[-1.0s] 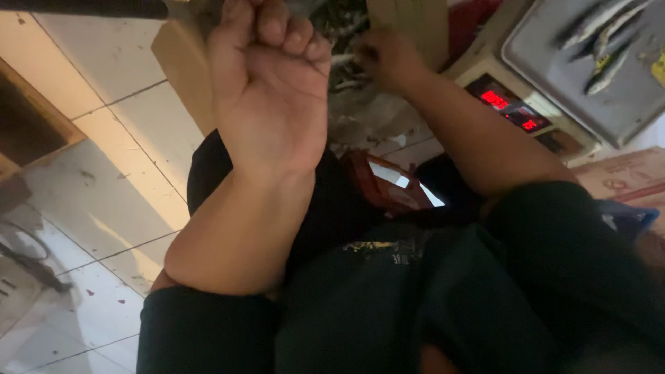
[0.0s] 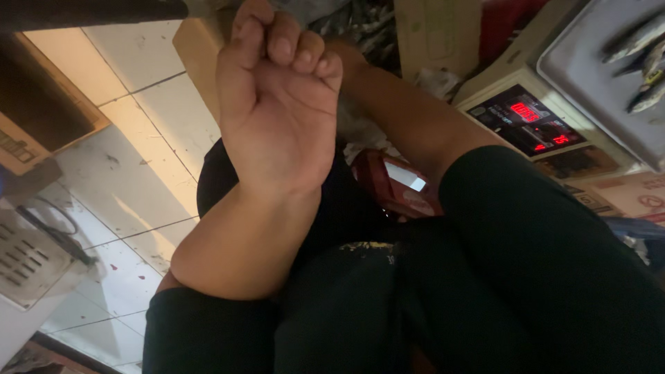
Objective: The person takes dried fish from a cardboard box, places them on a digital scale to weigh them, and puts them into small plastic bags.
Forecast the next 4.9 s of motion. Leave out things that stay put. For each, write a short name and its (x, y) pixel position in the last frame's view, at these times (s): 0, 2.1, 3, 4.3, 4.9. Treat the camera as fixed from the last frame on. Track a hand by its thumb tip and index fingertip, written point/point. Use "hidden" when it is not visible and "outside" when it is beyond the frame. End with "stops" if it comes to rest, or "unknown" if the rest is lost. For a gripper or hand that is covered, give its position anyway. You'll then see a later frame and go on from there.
left hand: (242, 38)/(265, 38) (462, 27)/(461, 35) (506, 70)/(511, 54) (489, 50)/(497, 44) (478, 12)/(481, 11)

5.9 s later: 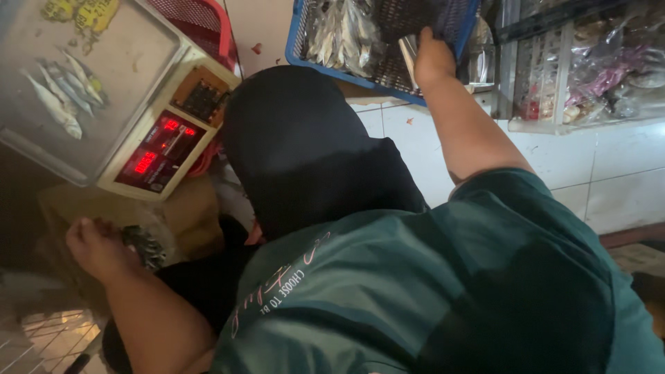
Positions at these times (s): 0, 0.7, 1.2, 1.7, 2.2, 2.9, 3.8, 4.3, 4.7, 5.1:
small clear plastic bag: hidden (431, 43) outside (43, 201) (15, 212) (34, 206) (42, 200) (41, 233) (84, 241) (89, 234)
left hand: (86, 221)/(85, 219) (89, 222)/(84, 218) (83, 213)/(74, 206) (72, 214)/(41, 184) (37, 262)/(29, 254) (43, 249)/(42, 242) (69, 242)/(69, 229) (53, 239)/(62, 236) (82, 230)/(92, 231) (94, 228)/(105, 221)
right hand: (423, 48)/(426, 35) (437, 25)/(441, 23) outside (16, 168)/(19, 175) (4, 155)/(11, 162) (10, 157)/(21, 165) (17, 137)/(27, 150) (20, 142)/(12, 132) (64, 222)/(62, 218) (89, 226)/(87, 222)

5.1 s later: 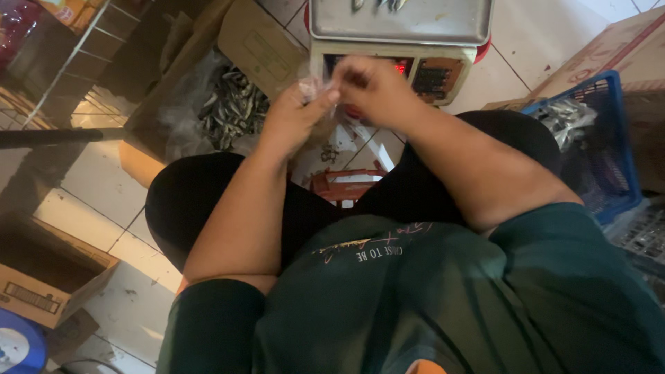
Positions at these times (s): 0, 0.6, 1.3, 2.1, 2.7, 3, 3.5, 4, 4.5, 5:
small clear plastic bag: (320, 96) (330, 85) (303, 78) (132, 88) (127, 92) (71, 95) (35, 116) (47, 117) (152, 104) (224, 68)
left hand: (331, 97)/(333, 98) (323, 91)/(322, 82) (268, 65)/(273, 62) (98, 97)/(104, 88) (93, 105)/(99, 93) (40, 117)/(61, 105) (9, 138)/(19, 131) (24, 138)/(28, 128) (119, 108)/(123, 105) (193, 70)/(189, 51)
right hand: (334, 94)/(338, 90) (345, 75)/(338, 54) (328, 77)/(331, 61) outside outside (289, 48)/(287, 37) (242, 103)/(233, 95) (241, 97)/(225, 89) outside outside

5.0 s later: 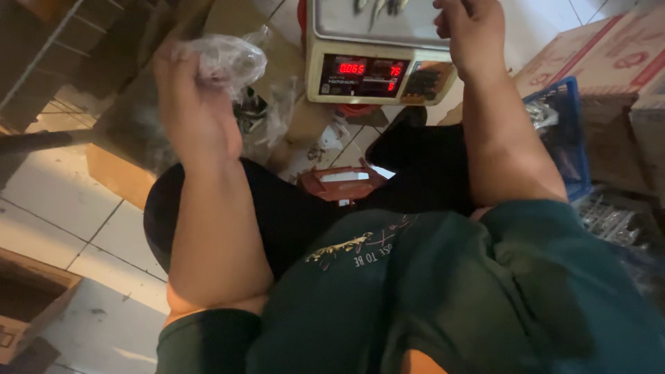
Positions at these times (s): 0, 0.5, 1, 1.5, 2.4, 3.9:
small clear plastic bag: (223, 60) (228, 56) (130, 81) (59, 105) (43, 94) (46, 89)
left hand: (188, 60)/(182, 37) (192, 55)/(187, 41) (85, 98)/(85, 83) (15, 136)/(24, 129) (2, 120)/(8, 110) (3, 122)/(5, 110)
right hand: outside/(439, 7) (408, 18)/outside outside outside (164, 115)/(159, 106) (234, 75)/(240, 74)

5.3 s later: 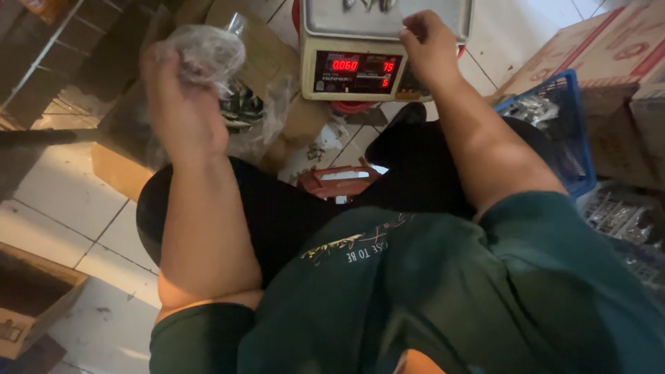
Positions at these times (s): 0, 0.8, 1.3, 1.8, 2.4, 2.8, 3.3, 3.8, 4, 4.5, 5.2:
small clear plastic bag: (208, 54) (372, 132) (393, 101) (363, 57) outside outside (356, 14) (312, 1) (309, 1) (308, 7) (339, 28)
dark slender dried fish: (348, 3) (348, 3) (348, 3) (348, 3) (348, 3) (348, 3) (348, 3) (348, 3) outside outside (354, 14)
pale dried fish: hidden outside outside outside outside outside (366, 10) (314, 8) (312, 11) (308, 21) hidden
left hand: (169, 59)/(172, 47) (369, 134)/(369, 116) (384, 91)/(383, 92) (350, 28)/(350, 34) outside outside outside outside outside outside (326, 10)/(328, 1)
right hand: (405, 27)/(410, 21) (379, 141)/(385, 123) (408, 105)/(422, 74) (388, 75)/(374, 53) outside outside (378, 15)/(385, 1) (354, 10)/(369, 4) (355, 6)/(365, 6) outside (370, 0)/outside

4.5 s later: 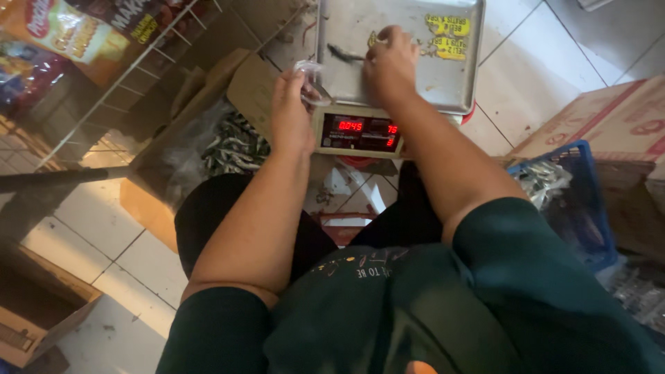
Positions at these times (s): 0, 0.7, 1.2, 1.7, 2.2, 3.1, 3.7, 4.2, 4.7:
small clear plastic bag: (312, 83) (338, 99) (331, 91) (327, 89) (325, 91) (341, 97) (334, 95) (337, 93) (344, 95)
dark slender dried fish: (346, 54) (347, 91) (338, 88) (335, 86) (334, 89) hidden hidden hidden hidden
silver dried fish: (383, 61) (383, 61) (383, 61) (384, 64) (367, 40) (345, 88) hidden hidden hidden
dark-backed dried fish: (388, 60) (388, 60) (388, 60) (388, 60) (388, 52) (388, 39) (354, 66) (341, 89) (349, 92)
silver-white dried fish: (403, 57) (403, 57) (403, 57) (403, 57) (403, 57) hidden hidden (412, 62) (407, 39)
left hand: (298, 74)/(302, 73) (327, 86)/(329, 78) (317, 82)/(320, 75) (314, 80)/(318, 74) (317, 82)/(319, 73) (328, 84)/(329, 82) (322, 78)/(323, 76) (325, 80)/(327, 77) (333, 79)/(335, 76)
right hand: (367, 59)/(371, 58) (360, 82)/(359, 72) (387, 42)/(406, 33) (382, 64)/(397, 50) (390, 45)/(394, 37) (386, 50)/(397, 36) (363, 59)/(365, 51) (408, 43)/(422, 39) (415, 39)/(416, 25)

